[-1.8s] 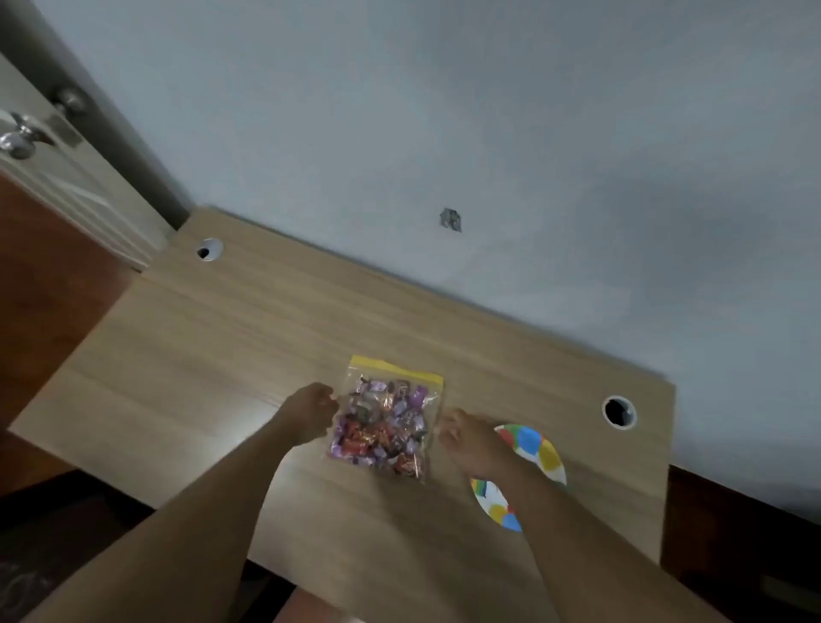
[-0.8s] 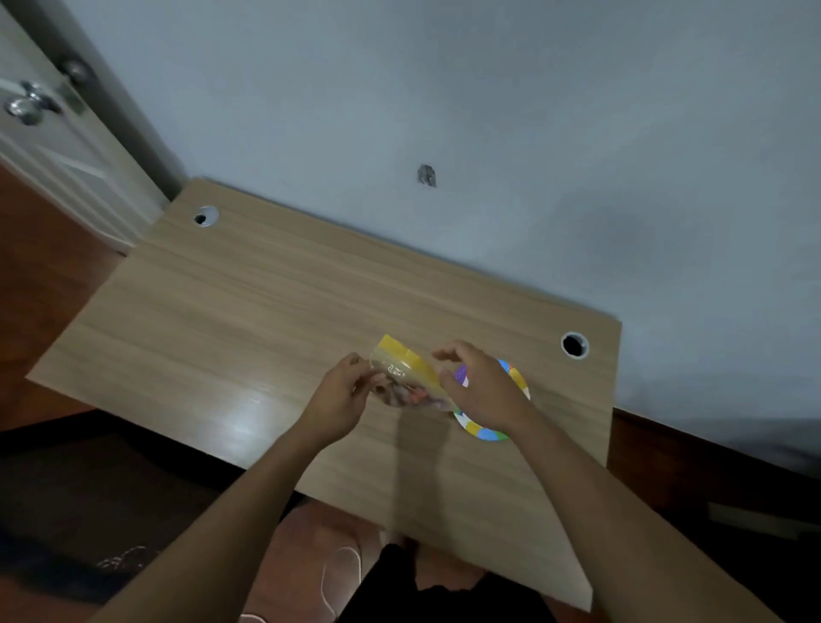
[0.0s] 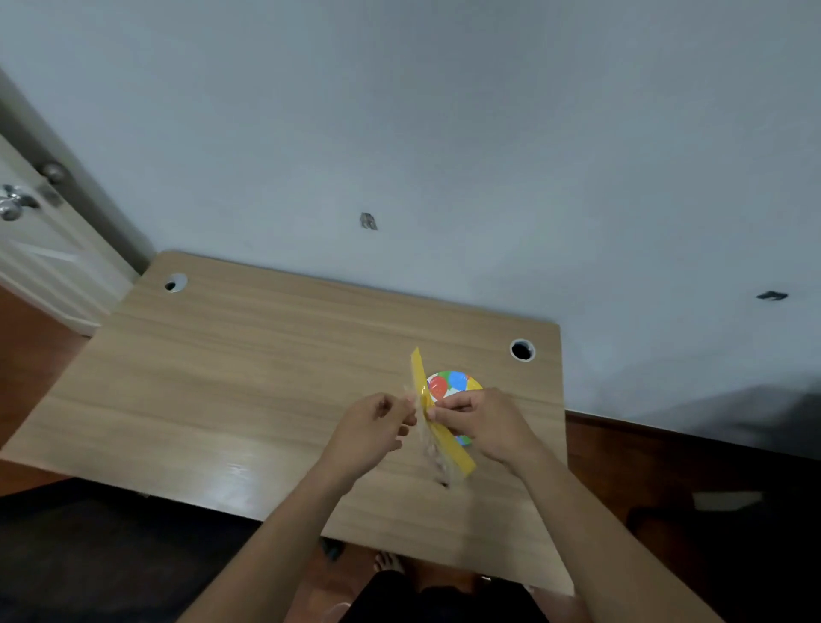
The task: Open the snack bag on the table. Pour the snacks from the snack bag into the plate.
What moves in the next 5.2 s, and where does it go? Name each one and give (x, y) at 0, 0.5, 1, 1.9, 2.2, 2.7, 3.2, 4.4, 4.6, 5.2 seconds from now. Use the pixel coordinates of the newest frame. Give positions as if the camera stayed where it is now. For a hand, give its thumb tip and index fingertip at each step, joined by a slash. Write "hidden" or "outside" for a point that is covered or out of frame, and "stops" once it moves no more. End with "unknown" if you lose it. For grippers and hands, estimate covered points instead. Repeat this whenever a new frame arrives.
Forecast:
clear zip bag with yellow seal: (436, 430) (443, 403) (430, 387) (469, 403) (452, 402) (462, 408) (459, 445) (461, 456) stops
left hand: (409, 396)/(410, 415) (426, 383)/(437, 399) (392, 374)/(395, 393) (459, 431)/(453, 411) (439, 400)/(432, 420) (448, 390)/(443, 427) (450, 430)/(449, 445) (449, 449)/(446, 465) (452, 451)/(451, 467) (450, 455)/(452, 473)
right hand: (431, 414)/(431, 416) (437, 392)/(445, 401) (467, 369)/(469, 379) (474, 353)/(480, 358) (533, 326)/(500, 346) (478, 414)/(475, 412) (474, 451)/(479, 458) (479, 463)/(478, 470) (485, 468)/(482, 474) (486, 468)/(488, 482)

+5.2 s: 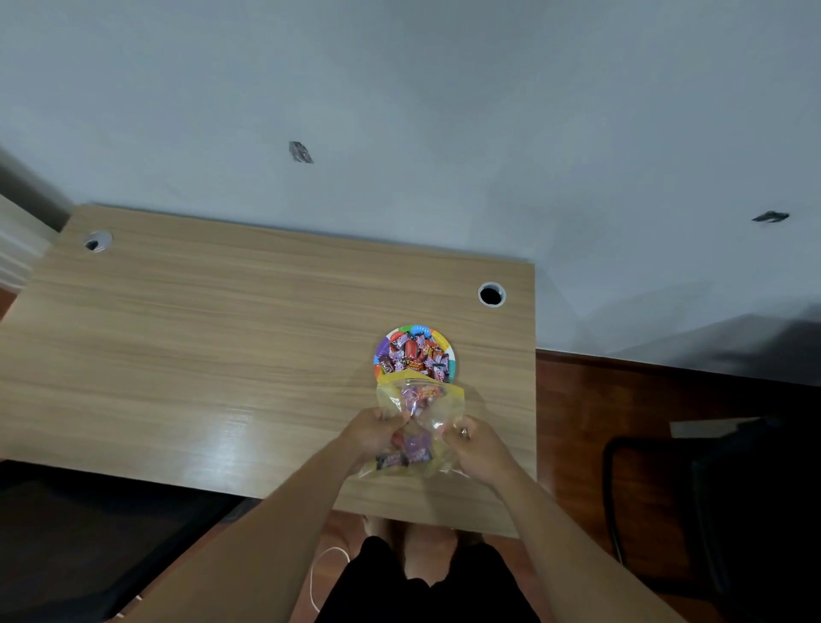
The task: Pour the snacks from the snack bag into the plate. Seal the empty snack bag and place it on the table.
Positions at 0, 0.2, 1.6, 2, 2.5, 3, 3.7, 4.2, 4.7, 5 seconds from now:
clear zip bag with yellow seal: (418, 423) (417, 424) (418, 407) (425, 380) (420, 354) (383, 345) (330, 330) (307, 337) (300, 329) (289, 323)
left hand: (406, 416)/(409, 433) (404, 421)/(411, 437) (390, 380)/(397, 386) (386, 364)/(387, 363) (377, 338)/(375, 346) (324, 307)/(332, 309) (266, 306)/(266, 308) (225, 309)/(228, 311) (219, 303)/(229, 299) (219, 293)/(222, 307)
right hand: (443, 428)/(446, 441) (441, 429)/(445, 442) (442, 416)/(445, 429) (447, 417)/(454, 413) (433, 363)/(463, 311) (363, 318)/(375, 316) (263, 313)/(284, 310) (233, 318)/(269, 312) (241, 305)/(264, 301) (232, 302)/(274, 305)

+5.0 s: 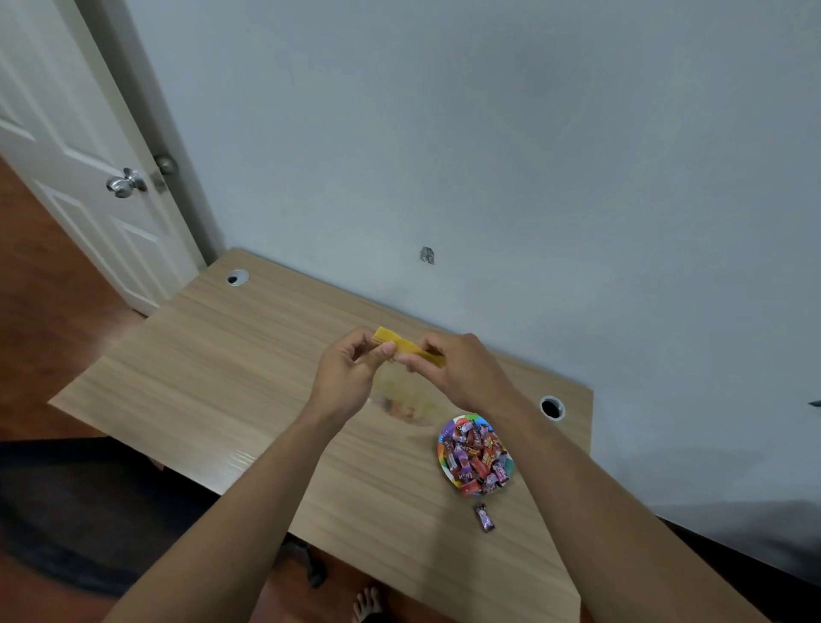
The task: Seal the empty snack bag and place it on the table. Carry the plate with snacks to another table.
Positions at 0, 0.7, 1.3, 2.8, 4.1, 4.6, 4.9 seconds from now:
clear zip bag with yellow seal: (408, 382) (385, 390) (380, 454) (373, 425) stops
small purple-brown wrapped candy: (484, 518) (484, 518) (484, 518) (490, 512) (484, 493) (484, 493) hidden
left hand: (390, 345)/(390, 356) (346, 345)/(349, 357) (339, 423)/(343, 430) (479, 494)/(453, 491) (438, 449)/(444, 449) (437, 457)/(442, 459) (435, 459)/(442, 459)
right hand: (403, 355)/(423, 364) (433, 382)/(450, 393) (423, 459)/(433, 471) (487, 514)/(496, 515) (499, 469)/(510, 475) (495, 489)/(506, 483) (483, 495)/(507, 479)

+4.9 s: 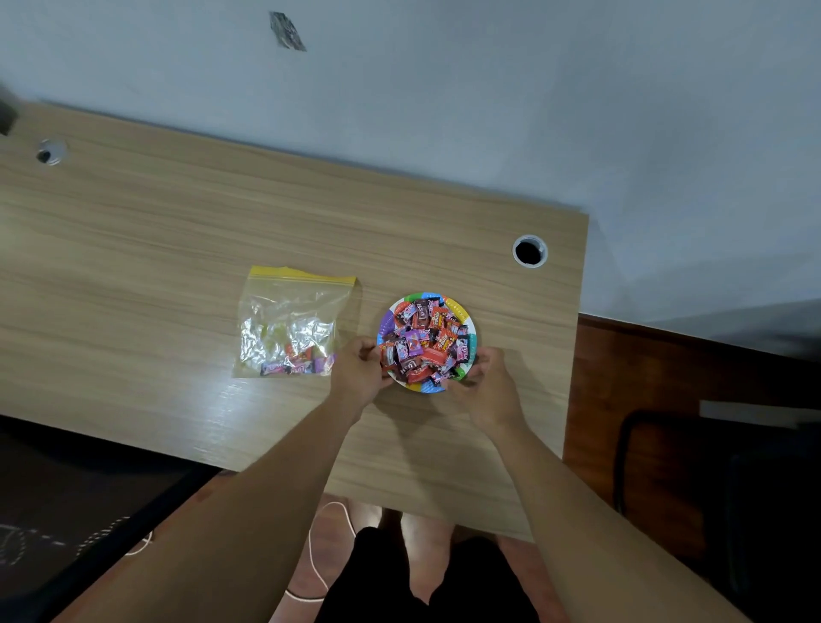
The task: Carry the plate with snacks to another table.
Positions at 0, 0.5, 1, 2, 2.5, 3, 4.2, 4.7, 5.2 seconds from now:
colorful birthday paper plate: (427, 342) (424, 350) (442, 360) outside outside outside outside outside outside
left hand: (376, 350)/(383, 350) (373, 356)/(379, 358) (379, 357)/(385, 360) outside outside outside outside outside outside
right hand: (437, 386)/(469, 359) (470, 361)/(473, 361) (499, 388)/(499, 388) outside outside outside outside outside outside

